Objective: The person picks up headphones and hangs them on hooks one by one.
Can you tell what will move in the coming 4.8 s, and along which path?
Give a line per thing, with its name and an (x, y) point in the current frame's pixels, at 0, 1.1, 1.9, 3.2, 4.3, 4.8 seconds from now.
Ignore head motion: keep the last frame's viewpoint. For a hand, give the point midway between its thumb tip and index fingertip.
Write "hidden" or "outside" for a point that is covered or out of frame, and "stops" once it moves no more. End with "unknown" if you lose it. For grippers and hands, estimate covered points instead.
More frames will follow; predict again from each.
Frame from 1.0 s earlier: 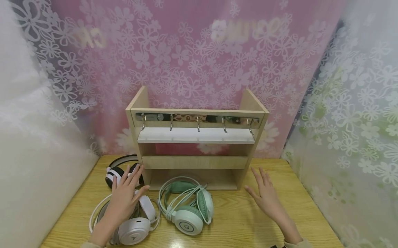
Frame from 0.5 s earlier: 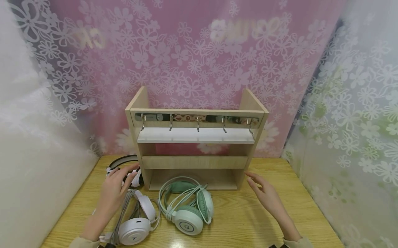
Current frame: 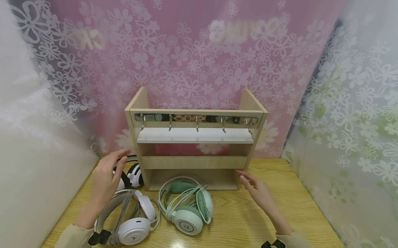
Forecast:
left hand: (133, 153) (137, 119) (145, 118) (145, 116) unknown
right hand: (242, 174) (219, 177) (212, 175) (201, 173) (205, 182) (204, 182)

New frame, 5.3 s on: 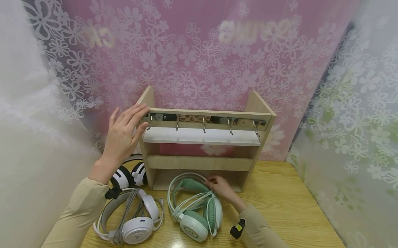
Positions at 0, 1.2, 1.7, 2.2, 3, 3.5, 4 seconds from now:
mint green headphones: (195, 206) (199, 208) (202, 210) (203, 210) (203, 209) (205, 204) (208, 202)
right hand: (210, 181) (211, 181) (214, 181) (215, 181) (220, 180) (224, 178) (228, 176)

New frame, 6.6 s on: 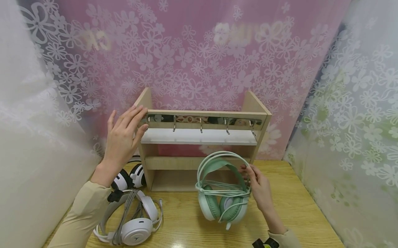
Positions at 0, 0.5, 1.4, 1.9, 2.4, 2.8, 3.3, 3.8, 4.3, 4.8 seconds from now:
mint green headphones: (223, 189) (227, 187) (237, 184) (243, 183) (248, 182) (251, 180) (254, 176) (255, 173) (256, 171) (253, 170)
right hand: (248, 166) (253, 165) (264, 164) (270, 163) (275, 161) (278, 159) (283, 155) (284, 153) (284, 152) (280, 152)

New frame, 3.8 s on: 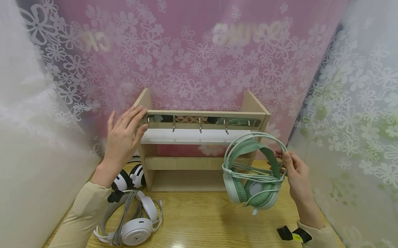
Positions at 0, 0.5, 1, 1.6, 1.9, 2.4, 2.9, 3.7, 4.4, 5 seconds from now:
mint green headphones: (254, 172) (255, 171) (252, 169) (250, 167) (251, 167) (252, 165) stops
right hand: (283, 152) (283, 151) (279, 152) (277, 151) (277, 149) (278, 147) (278, 145) (285, 142) (293, 132) (286, 122)

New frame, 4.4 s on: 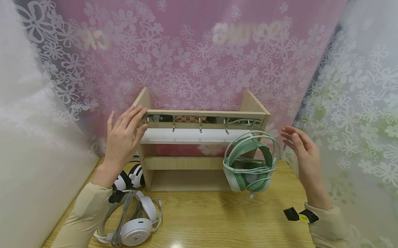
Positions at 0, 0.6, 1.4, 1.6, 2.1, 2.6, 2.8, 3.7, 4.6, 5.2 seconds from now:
right hand: (292, 131) (286, 121) (262, 119) (258, 121) (258, 121) unknown

